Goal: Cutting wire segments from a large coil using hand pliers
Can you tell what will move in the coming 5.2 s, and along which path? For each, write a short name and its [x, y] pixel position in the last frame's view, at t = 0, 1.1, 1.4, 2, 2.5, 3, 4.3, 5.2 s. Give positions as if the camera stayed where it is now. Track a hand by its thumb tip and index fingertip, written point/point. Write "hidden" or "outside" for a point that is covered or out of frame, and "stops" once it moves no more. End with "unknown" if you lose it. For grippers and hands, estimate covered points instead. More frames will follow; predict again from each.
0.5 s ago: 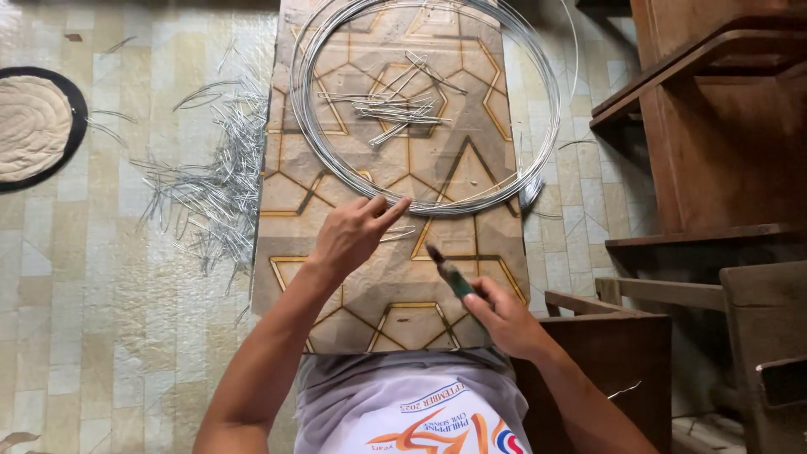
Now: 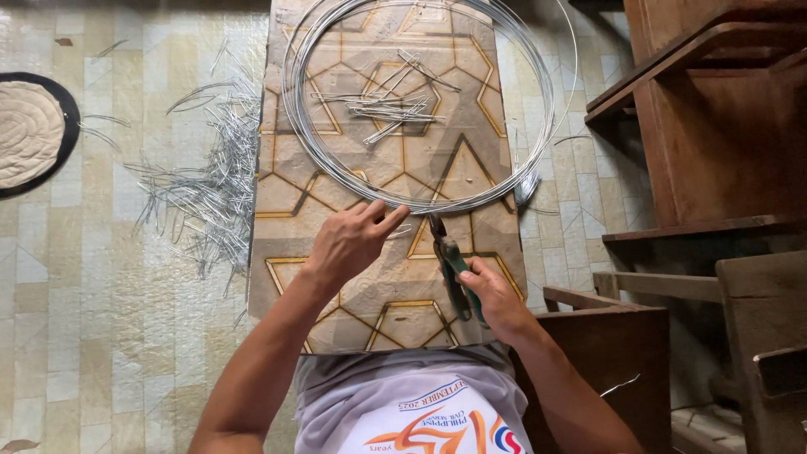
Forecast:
green-handled cutting pliers: [453, 267] [448, 263] [446, 259] [455, 264] [438, 302] stops
single short wire segment: [414, 214] [414, 221] [413, 221] [398, 212] [413, 219] [414, 222] hidden [447, 112]
left hand: [385, 221]/[405, 210] [389, 229]/[406, 221] [390, 229]/[404, 222] [374, 219]/[392, 208] [392, 225]/[407, 218] [399, 234]/[417, 222] [431, 173]/[434, 129] [362, 190]/[372, 191]
right hand: [462, 271]/[450, 277] [449, 263]/[445, 272] [443, 259]/[446, 269] [454, 281]/[459, 281] [448, 263]/[453, 249] [442, 217]/[441, 214] [430, 255]/[417, 260] [437, 225]/[440, 208]

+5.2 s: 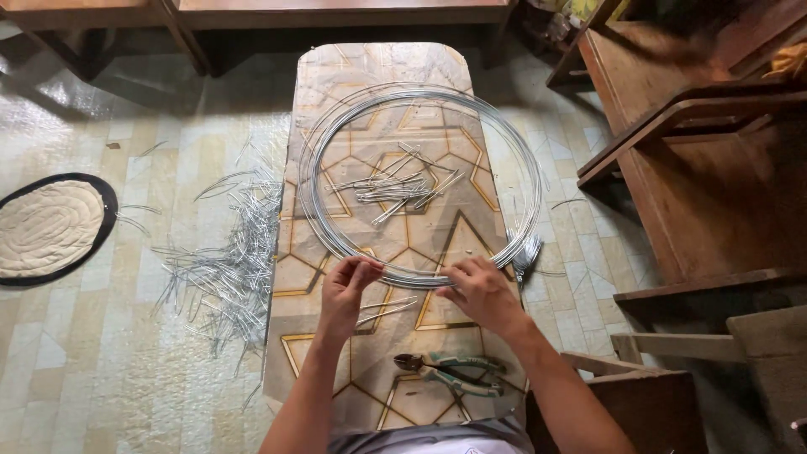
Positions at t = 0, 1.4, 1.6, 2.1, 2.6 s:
small bunch of cut wire segments: [386, 310] [386, 310] [386, 310] [382, 303] [381, 266]
left hand: [368, 262]/[377, 262] [367, 268]/[368, 259] [374, 295]/[372, 285] [368, 305]/[372, 298] [373, 261]/[379, 251]
right hand: [438, 291]/[441, 274] [429, 269]/[429, 265] stops

